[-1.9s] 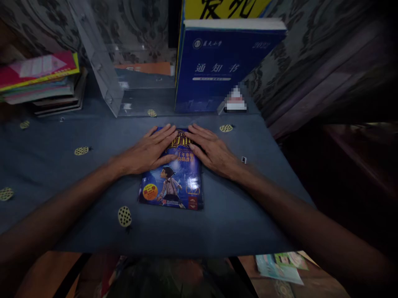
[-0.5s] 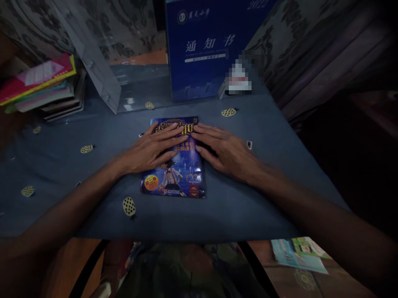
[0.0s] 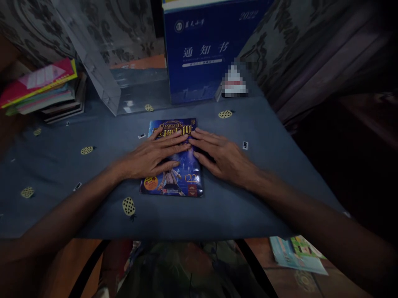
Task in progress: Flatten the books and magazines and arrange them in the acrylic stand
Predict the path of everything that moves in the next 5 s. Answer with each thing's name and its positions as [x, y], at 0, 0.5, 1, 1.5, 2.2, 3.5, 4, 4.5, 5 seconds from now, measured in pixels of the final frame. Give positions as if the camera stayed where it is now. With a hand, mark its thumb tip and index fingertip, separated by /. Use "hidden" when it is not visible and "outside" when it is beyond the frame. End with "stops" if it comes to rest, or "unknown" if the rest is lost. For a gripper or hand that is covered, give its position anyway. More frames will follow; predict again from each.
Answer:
blue illustrated book with gold title: [172, 157] [172, 158] [171, 159] [171, 159] [171, 159] [171, 162] [172, 163] [176, 151] [189, 135]
left hand: [178, 164]/[193, 145] [182, 174]/[196, 148] [186, 156]/[200, 140] [195, 152]/[203, 135] [195, 223]/[212, 188] [152, 149]/[155, 133] [160, 149]/[157, 136] [161, 137]/[157, 122] [177, 120]/[170, 101]
right hand: [195, 154]/[183, 141] [195, 160]/[185, 146] [199, 166]/[190, 159] [199, 167]/[189, 161] [207, 158]/[198, 162] [186, 182]/[185, 149] [184, 177]/[183, 145] [195, 150]/[202, 118] [211, 133]/[213, 125]

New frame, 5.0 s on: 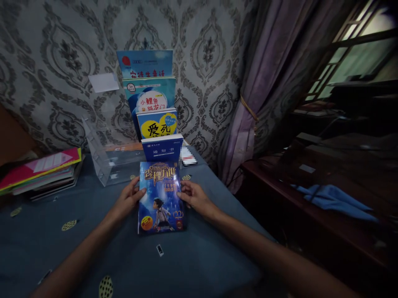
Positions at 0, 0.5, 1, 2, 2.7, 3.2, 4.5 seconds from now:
blue illustrated book with gold title: [161, 197] [165, 192] [167, 181] [157, 135] [162, 140] [164, 145] [164, 153]
left hand: [151, 189]/[148, 175] [155, 184]/[153, 172] [158, 176]/[153, 163] [149, 137]/[143, 128] [151, 143]/[148, 136] [150, 148]/[148, 145] [148, 152]/[147, 150]
right hand: [174, 194]/[176, 188] [178, 189]/[179, 184] [180, 178]/[178, 171] [173, 137]/[171, 132] [177, 143]/[175, 131] [178, 146]/[177, 135] [178, 149]/[176, 147]

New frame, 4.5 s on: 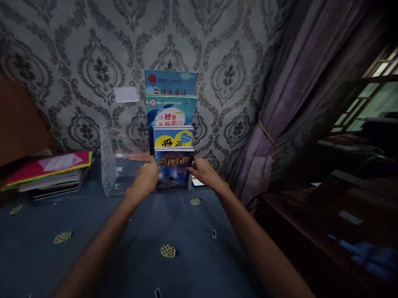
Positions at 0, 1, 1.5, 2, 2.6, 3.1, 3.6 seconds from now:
right hand: [190, 168]/[187, 166] [188, 164]/[187, 156] [188, 164]/[188, 158] [188, 165]/[189, 160] [188, 165]/[189, 160] [188, 174]/[188, 170] [186, 178]/[187, 172]

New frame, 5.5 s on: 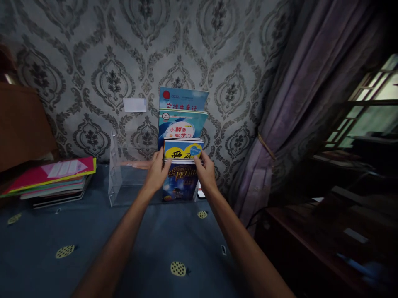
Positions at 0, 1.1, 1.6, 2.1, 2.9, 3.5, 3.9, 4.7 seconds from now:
left hand: [170, 157]/[167, 145] [157, 153]/[160, 148] [164, 169]/[165, 169] [164, 168]/[165, 169] [154, 168]/[157, 168] [151, 187]/[156, 188] [151, 171]/[159, 165] [128, 177]/[135, 164]

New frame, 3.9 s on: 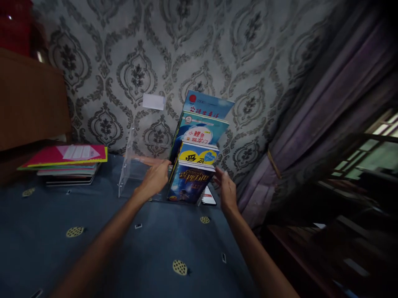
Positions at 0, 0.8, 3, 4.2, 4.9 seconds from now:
pink booklet with white text panel: [70, 154] [70, 154] [78, 153] [67, 167] [65, 227]
left hand: [163, 169]/[171, 165] [142, 171]/[150, 160] [104, 161]/[92, 161] [76, 187]/[82, 184] [69, 262]/[89, 247]
right hand: [224, 170]/[213, 168] [231, 194]/[219, 187] [203, 228]/[196, 227] stops

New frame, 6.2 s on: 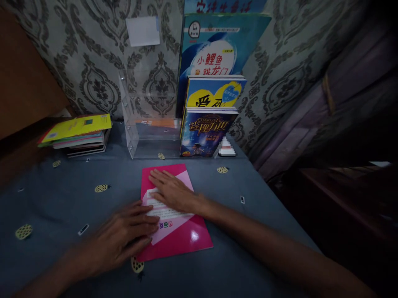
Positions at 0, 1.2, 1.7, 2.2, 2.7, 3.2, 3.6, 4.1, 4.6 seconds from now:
pink booklet with white text panel: [172, 210] [169, 205] [169, 202] [169, 203] [168, 200] [169, 206] [170, 205] [168, 197] [165, 198]
left hand: [147, 239]/[161, 229] [184, 214]/[189, 192] [192, 256]/[209, 247] [170, 212]/[173, 191] [152, 210]/[155, 184] [139, 276]/[156, 241] [163, 220]/[165, 197] [169, 191]/[167, 176] [183, 181]/[180, 173]
right hand: [151, 193]/[149, 178] [185, 177]/[178, 168] [180, 181]/[179, 167] [180, 181]/[178, 168] [180, 182]/[178, 168] [181, 182]/[179, 168] [182, 182]/[180, 168] [182, 176]/[180, 164] [189, 169]/[180, 160]

